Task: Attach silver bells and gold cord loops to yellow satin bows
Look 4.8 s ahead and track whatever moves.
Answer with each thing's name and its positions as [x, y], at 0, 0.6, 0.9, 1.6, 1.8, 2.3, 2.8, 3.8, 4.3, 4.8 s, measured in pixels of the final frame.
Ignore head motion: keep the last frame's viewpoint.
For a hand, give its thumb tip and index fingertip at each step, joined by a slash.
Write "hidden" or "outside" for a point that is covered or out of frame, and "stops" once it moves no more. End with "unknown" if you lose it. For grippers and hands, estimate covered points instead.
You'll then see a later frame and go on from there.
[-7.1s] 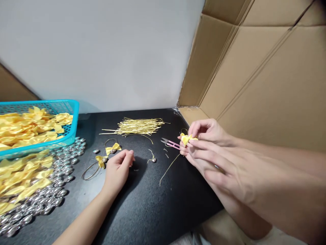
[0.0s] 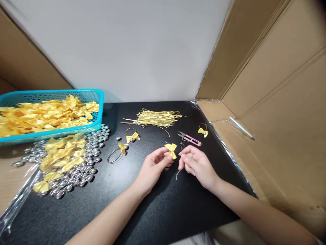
yellow satin bow: [171, 150] [171, 156] [170, 154] [176, 158] [177, 158] [175, 157] [176, 158] stops
gold cord: [180, 169] [180, 168] [180, 163] [180, 168] [180, 169] [180, 169] [180, 169] [180, 168] [183, 158] [180, 168]
left hand: [175, 156]/[175, 151] [174, 157]/[172, 156] [173, 154]/[167, 157] [177, 156]/[173, 158] [178, 157]/[175, 158] [179, 161]/[175, 156] [180, 161]/[175, 158] stops
right hand: [181, 154]/[181, 157] [179, 159]/[178, 161] [179, 162]/[177, 160] [181, 168]/[192, 166] [181, 167]/[192, 166] [182, 167]/[193, 166] [182, 169]/[193, 167] [181, 164]/[191, 162] [187, 156]/[187, 159] [181, 161]/[182, 163]

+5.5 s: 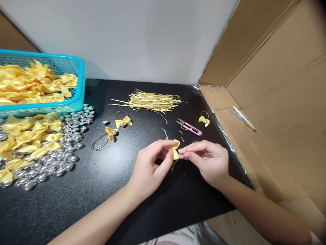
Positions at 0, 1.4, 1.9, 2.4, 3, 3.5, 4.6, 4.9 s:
yellow satin bow: [175, 150] [163, 162] [164, 162] [164, 162] [163, 161] [174, 151] [177, 161] [177, 161]
gold cord: [175, 163] [186, 143] [185, 144] [184, 145] [185, 144] [177, 163] [189, 144] [190, 144]
left hand: [173, 153]/[178, 148] [161, 165]/[162, 165] [161, 165]/[163, 163] [161, 165]/[163, 164] [161, 165]/[163, 163] [158, 159]/[158, 156] [173, 165]/[171, 166] [174, 165]/[171, 167]
right hand: [183, 154]/[185, 153] [166, 161]/[167, 164] [167, 161]/[166, 165] [168, 163]/[165, 167] [168, 162]/[165, 166] [178, 146]/[180, 150] [179, 148]/[181, 154] [180, 149]/[182, 154]

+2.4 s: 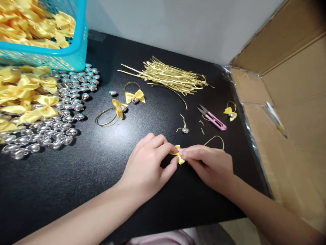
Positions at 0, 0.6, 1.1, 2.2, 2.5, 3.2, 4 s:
yellow satin bow: [179, 154] [179, 153] [199, 145] [204, 159] [204, 159] [202, 159] [206, 164]
gold cord: [210, 140] [212, 139] [201, 160] [222, 140] stops
left hand: [175, 156]/[177, 155] [176, 157]/[178, 154] [178, 151]/[181, 149] [200, 164]/[198, 165] [201, 164]/[198, 166] [200, 161]/[194, 167] [199, 166]/[201, 176]
right hand: [186, 156]/[181, 161] [184, 155]/[182, 159] [210, 141]/[204, 144] [213, 145]/[204, 149] [215, 146]/[205, 149] [213, 146]/[204, 151] [215, 147]/[205, 152]

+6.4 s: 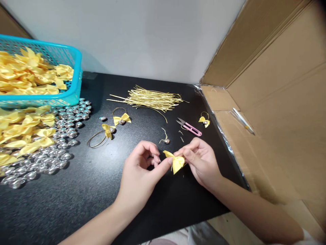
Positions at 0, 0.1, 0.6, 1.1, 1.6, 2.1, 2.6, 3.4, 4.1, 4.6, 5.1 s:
yellow satin bow: [175, 161] [175, 160] [171, 158] [171, 157] [170, 155] [172, 154] [172, 153] [173, 152] [173, 152] [174, 160] [176, 165]
gold cord: [184, 164] [184, 164] [189, 146] [178, 165] [178, 165] [179, 166] [180, 165] [189, 146] stops
left hand: [171, 160]/[161, 157] [172, 162]/[166, 162] [176, 165]/[168, 159] [171, 161]/[173, 160] [172, 158]/[171, 157] [172, 160]/[167, 161] [172, 161]/[167, 162] [172, 160]/[167, 162] [171, 160]/[169, 163] [165, 170]/[170, 172] [166, 178]/[183, 179]
right hand: [183, 150]/[187, 153] [183, 152]/[187, 154] [177, 164]/[175, 171] [180, 163]/[182, 168] [180, 160]/[184, 161] [179, 157]/[181, 159] [179, 157]/[180, 159] [179, 157]/[179, 160] [179, 157]/[178, 161] [184, 167]/[178, 172] [177, 169]/[182, 176]

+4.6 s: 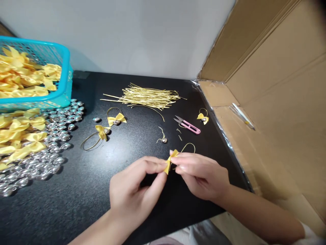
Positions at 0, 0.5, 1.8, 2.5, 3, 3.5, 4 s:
yellow satin bow: [171, 161] [172, 167] [169, 165] [173, 167] [173, 168] [163, 153] [163, 154]
gold cord: [186, 146] [184, 146] [188, 145] [187, 145] [187, 145] [185, 147] [177, 168]
left hand: [162, 171]/[167, 173] [162, 180]/[179, 182] [164, 172]/[166, 177] [167, 175]/[174, 179] [169, 176]/[176, 182] [159, 161]/[160, 164] [158, 162]/[161, 166]
right hand: [181, 168]/[175, 174] [174, 170]/[180, 177] [174, 166]/[173, 170] [174, 168]/[177, 172] [175, 169]/[177, 173] [170, 164]/[172, 181] [182, 149]/[171, 154]

